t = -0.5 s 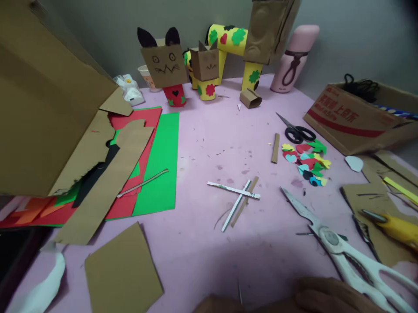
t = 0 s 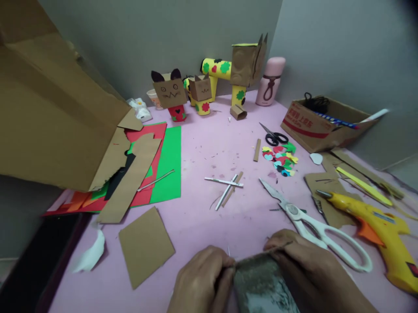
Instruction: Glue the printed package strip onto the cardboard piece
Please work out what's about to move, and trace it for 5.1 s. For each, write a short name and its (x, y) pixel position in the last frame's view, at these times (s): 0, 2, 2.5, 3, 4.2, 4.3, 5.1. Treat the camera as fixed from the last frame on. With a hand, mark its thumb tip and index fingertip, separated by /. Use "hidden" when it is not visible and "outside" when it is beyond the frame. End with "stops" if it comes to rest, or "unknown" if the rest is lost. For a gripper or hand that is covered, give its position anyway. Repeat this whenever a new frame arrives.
black printed package strip: (261, 256) (281, 293) (270, 277) (263, 265) stops
cardboard piece with worn white print: (263, 290) hidden hidden (264, 296) outside stops
left hand: (227, 265)/(232, 276) (230, 291)/(242, 290) unknown
right hand: (275, 253)/(268, 264) (295, 274)/(280, 274) unknown

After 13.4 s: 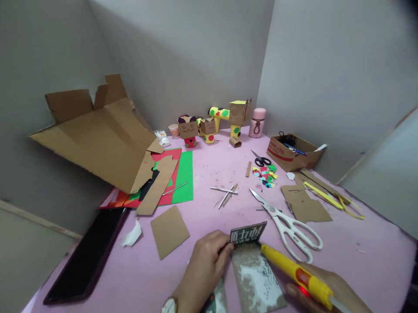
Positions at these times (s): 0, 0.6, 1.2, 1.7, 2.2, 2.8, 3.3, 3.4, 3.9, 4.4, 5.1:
yellow hot glue gun: hidden hidden (317, 215) (325, 221) (332, 230) stops
left hand: (232, 245)/(235, 254) (232, 249)/(239, 242) (232, 242)/(232, 254) (231, 242)/(233, 253) (232, 245)/(235, 252) (231, 245)/(235, 254) (235, 251)/(238, 248) (237, 252)/(238, 246) (236, 249)/(239, 243) (235, 246)/(239, 243) (232, 241)/(233, 255)

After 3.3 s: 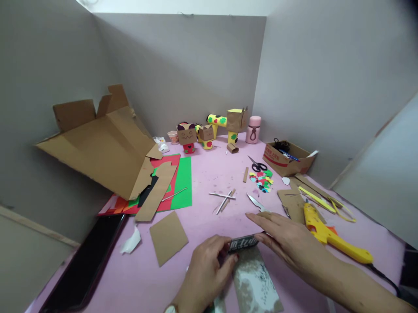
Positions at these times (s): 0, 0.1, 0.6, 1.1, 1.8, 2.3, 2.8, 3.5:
left hand: (234, 256)/(236, 253) (235, 257)/(237, 251) (235, 254)/(237, 248) (234, 251)/(237, 248) (230, 246)/(232, 260) (229, 244)/(232, 259) (231, 247)/(236, 251) (213, 235)/(219, 231)
right hand: (259, 233)/(245, 218) (259, 233)/(246, 219) (260, 233)/(247, 223) (258, 233)/(246, 226) (253, 229)/(247, 236) (253, 226)/(245, 231) (255, 227)/(245, 224) (258, 234)/(249, 224)

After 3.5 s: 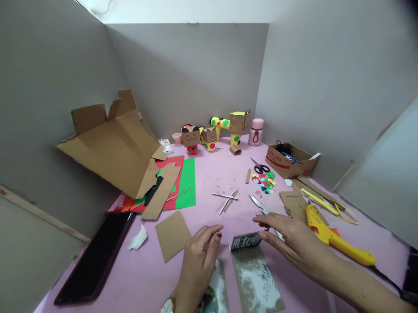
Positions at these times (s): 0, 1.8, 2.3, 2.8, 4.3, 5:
plain brown cardboard square: (173, 236) hidden hidden hidden (169, 253) (169, 253)
right hand: (260, 233)/(252, 223) (259, 233)/(251, 224) (262, 234)/(254, 224) (264, 240)/(255, 233) (263, 240)/(260, 245) (262, 239)/(256, 231)

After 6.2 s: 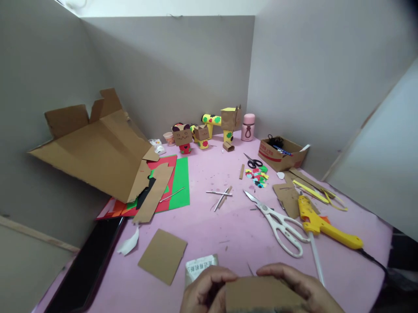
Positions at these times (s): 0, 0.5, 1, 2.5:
cardboard piece with worn white print: hidden hidden (251, 286) (264, 287)

